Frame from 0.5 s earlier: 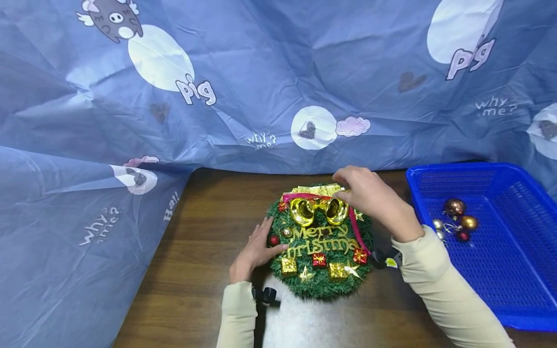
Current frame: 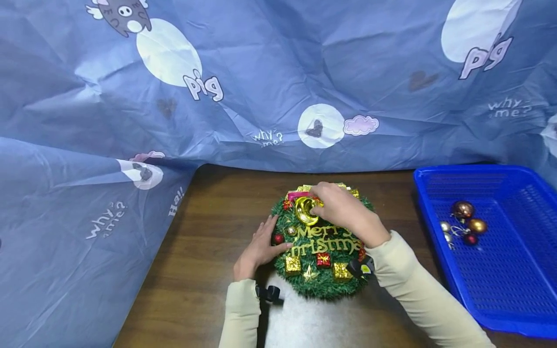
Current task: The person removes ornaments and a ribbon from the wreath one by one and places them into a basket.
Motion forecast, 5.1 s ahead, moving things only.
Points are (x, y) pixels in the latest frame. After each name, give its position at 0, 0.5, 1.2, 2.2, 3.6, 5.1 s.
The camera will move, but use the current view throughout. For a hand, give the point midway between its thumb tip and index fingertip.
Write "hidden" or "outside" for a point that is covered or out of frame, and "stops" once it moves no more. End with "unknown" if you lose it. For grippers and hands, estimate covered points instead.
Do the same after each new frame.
small pale gold ball ornament: (292, 231) (292, 231) hidden (346, 183) (452, 188) (444, 214)
right hand: (304, 203) (286, 222) (282, 225) (338, 183) (439, 184) (435, 208)

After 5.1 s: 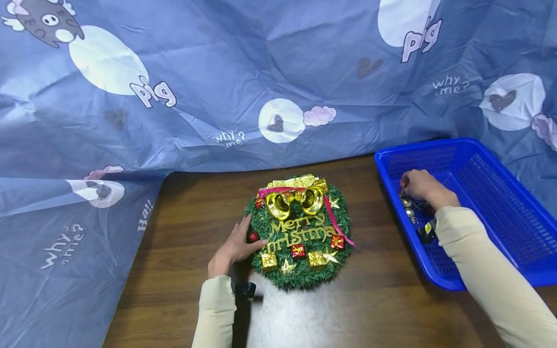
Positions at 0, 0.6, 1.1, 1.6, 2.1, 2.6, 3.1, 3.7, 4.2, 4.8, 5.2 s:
right hand: (395, 189) (392, 178) (382, 166) (360, 165) (331, 171) (300, 184) (268, 208) (252, 225) (246, 233) stops

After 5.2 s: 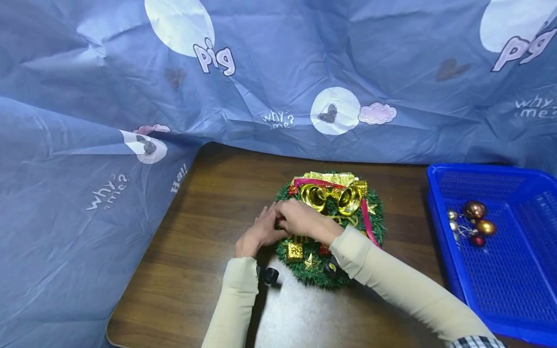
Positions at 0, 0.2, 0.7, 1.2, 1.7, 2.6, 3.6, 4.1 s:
small red ball ornament: hidden hidden (286, 210) (294, 205) (308, 194) (396, 179) (473, 222) hidden
right hand: (278, 221) (277, 218) (279, 210) (287, 203) (301, 192) (384, 178) (457, 216) unknown

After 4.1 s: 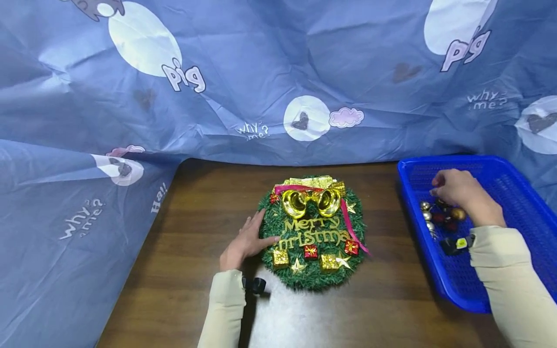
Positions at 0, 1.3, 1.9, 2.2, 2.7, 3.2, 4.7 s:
pink ribbon: (343, 201) (306, 190) (306, 188) (309, 180) (334, 185) (356, 166) (516, 182)

